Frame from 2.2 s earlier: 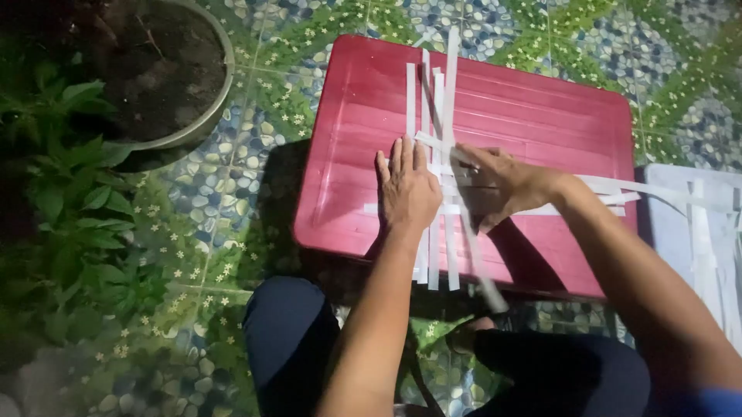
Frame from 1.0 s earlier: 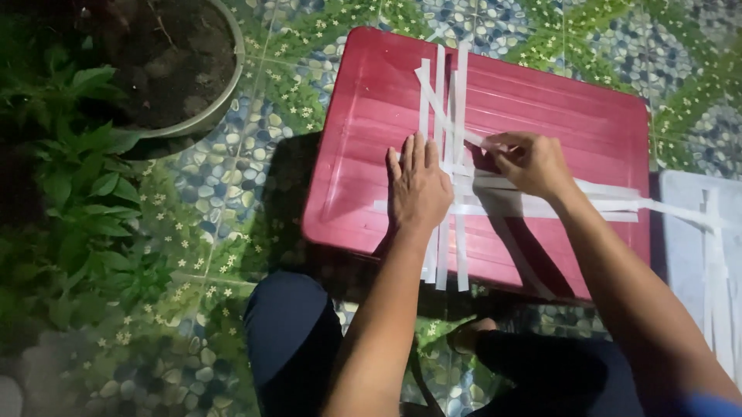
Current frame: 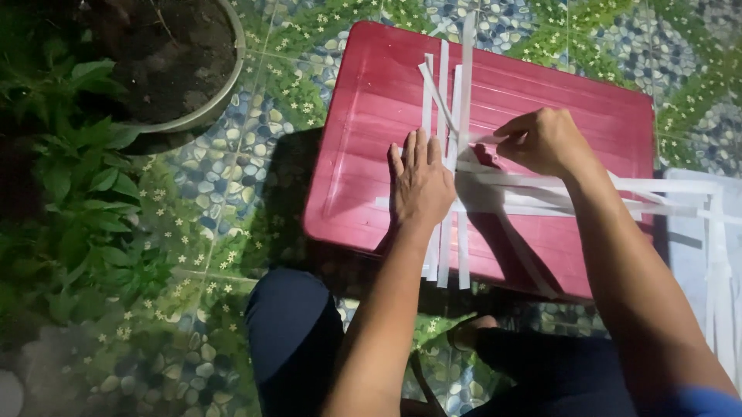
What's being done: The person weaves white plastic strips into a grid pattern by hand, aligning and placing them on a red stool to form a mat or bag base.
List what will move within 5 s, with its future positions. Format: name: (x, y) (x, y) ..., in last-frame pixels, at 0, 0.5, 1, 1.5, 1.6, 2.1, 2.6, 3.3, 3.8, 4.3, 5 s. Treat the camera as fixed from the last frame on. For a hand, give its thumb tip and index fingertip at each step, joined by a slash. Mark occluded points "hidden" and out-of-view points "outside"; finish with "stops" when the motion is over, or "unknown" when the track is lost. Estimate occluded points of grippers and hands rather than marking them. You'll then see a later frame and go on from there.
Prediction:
long white plastic strip: (614, 185) (623, 193) (618, 194) (610, 165) (611, 165) (603, 171) (593, 170) (576, 139) (581, 116) stops
left hand: (441, 168)/(435, 140) (440, 168)/(436, 147) (439, 167)/(437, 147) (441, 165)/(435, 141) (440, 163)/(436, 140) (440, 161)/(436, 140) (440, 161)/(418, 134) (439, 163)/(425, 124) (442, 163)/(428, 134) stops
right hand: (503, 150)/(499, 136) (498, 148)/(496, 135) (488, 153)/(484, 139) (498, 142)/(497, 129) (496, 143)/(495, 129) (487, 144)/(480, 133) (487, 146)/(475, 127) (474, 145)/(467, 130) (500, 165)/(498, 157) (487, 233)/(486, 221) (467, 240)/(464, 217)

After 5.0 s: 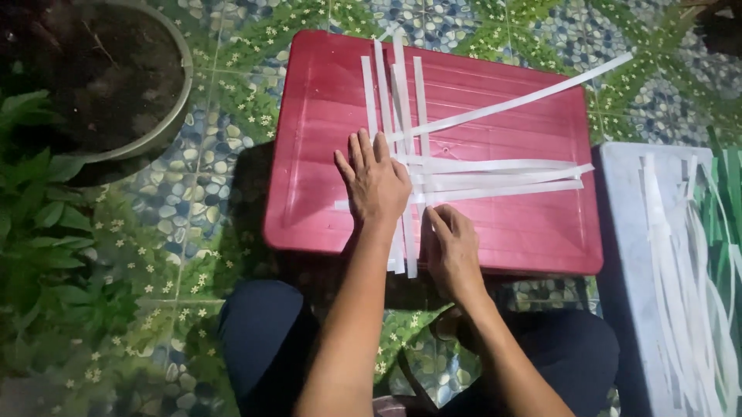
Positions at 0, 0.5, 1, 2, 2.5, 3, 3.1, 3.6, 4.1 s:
long white plastic strip: (512, 104) (512, 104) (512, 104) (512, 104) (511, 116) (499, 122) (499, 130) (514, 128) (528, 121)
right hand: (428, 231)/(423, 211) (430, 245)/(414, 218) (414, 250)/(415, 216) (418, 237)/(407, 152) (436, 133)/(427, 131) (437, 135)/(429, 131) (438, 144)/(428, 133) (439, 193)/(421, 138) (440, 217)/(416, 126)

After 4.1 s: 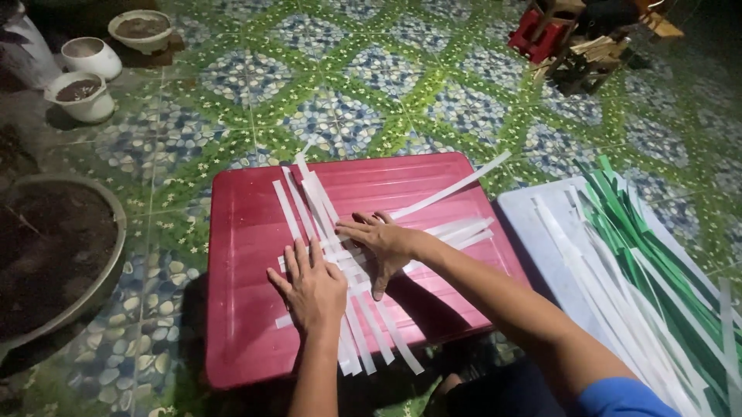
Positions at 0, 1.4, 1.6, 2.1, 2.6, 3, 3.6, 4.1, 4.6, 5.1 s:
long white plastic strip: (420, 205) (407, 218) (407, 219) (416, 220) (407, 222) stops
right hand: (377, 305)/(335, 228) (351, 241)/(342, 238) (356, 240)/(347, 239) (359, 252)/(345, 237) (365, 283)/(334, 233) (372, 299)/(339, 238) (365, 303)/(339, 235) (364, 319)/(330, 244) (362, 321)/(331, 240) (366, 302)/(339, 218)

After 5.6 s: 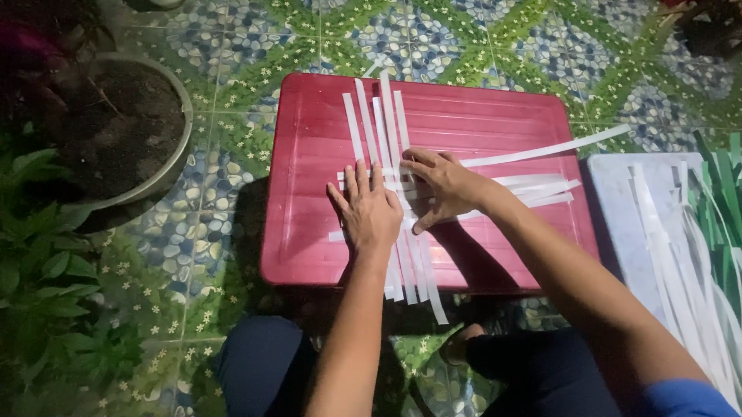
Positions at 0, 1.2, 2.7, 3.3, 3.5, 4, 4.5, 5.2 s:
curved white plastic strip: (414, 206) (414, 208) (416, 208) (411, 207) (407, 205) (406, 206) (408, 207) (389, 139)
left hand: (384, 193)/(376, 165) (382, 190)/(371, 176) (397, 190)/(395, 170) (395, 193)/(398, 169) (395, 193)/(398, 168) (394, 193)/(393, 169) (399, 193)/(388, 159) (426, 210)/(410, 188)
right hand: (414, 238)/(402, 165) (414, 231)/(407, 179) (418, 234)/(410, 180) (417, 241)/(401, 168) (417, 243)/(398, 168) (415, 245)/(396, 162) (418, 243)/(401, 157) (425, 241)/(396, 164)

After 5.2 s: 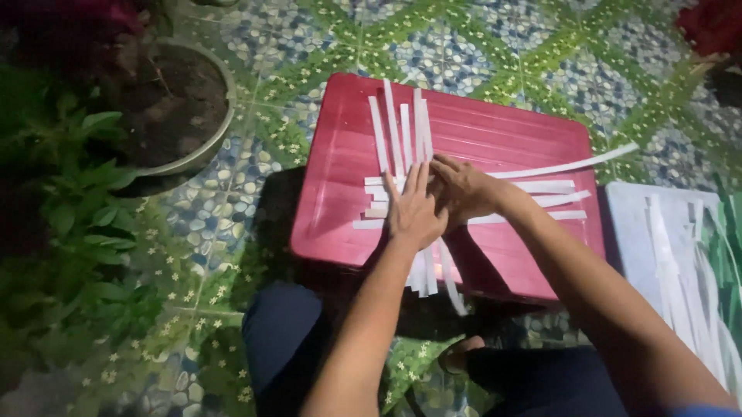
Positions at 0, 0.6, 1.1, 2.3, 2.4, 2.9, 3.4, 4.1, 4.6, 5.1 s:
woven grid of white strips: (420, 199) (410, 199) (413, 200) (408, 200) (409, 200) (410, 205) (413, 201) (407, 199) (400, 203) (401, 205)
left hand: (447, 209)/(433, 189) (446, 205)/(411, 182) (437, 204)/(408, 184) (441, 197)/(423, 188) (443, 198)/(426, 189) (444, 209)/(438, 210) (432, 241)/(431, 241) (382, 180)/(369, 162) (377, 185)/(374, 160) (383, 184)/(380, 161)
right hand: (442, 237)/(423, 164) (380, 205)/(380, 172) (383, 206)/(396, 150) (390, 224)/(375, 157) (392, 224)/(375, 156) (400, 218)/(372, 159) (406, 203)/(377, 156) (392, 234)/(382, 146) (396, 241)/(385, 155) (395, 243)/(387, 155)

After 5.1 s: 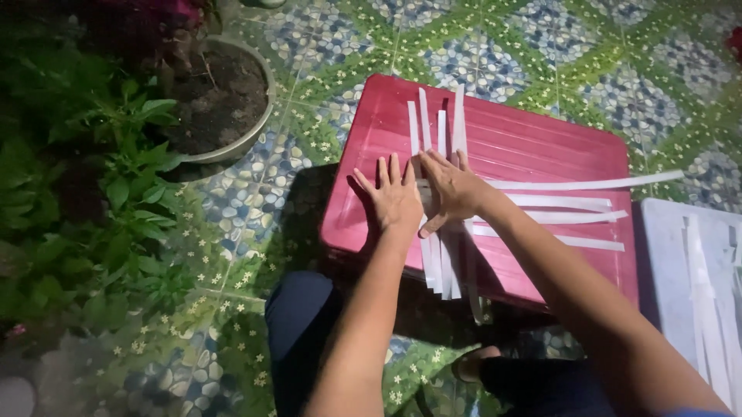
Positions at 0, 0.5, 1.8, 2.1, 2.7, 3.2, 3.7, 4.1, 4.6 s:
right hand: (421, 243)/(420, 156) (431, 241)/(427, 169) (451, 239)/(456, 163) (454, 237)/(451, 170) (454, 240)/(449, 175) (465, 256)/(452, 176) (453, 255)/(450, 175) (469, 242)/(466, 157) (464, 236)/(457, 170)

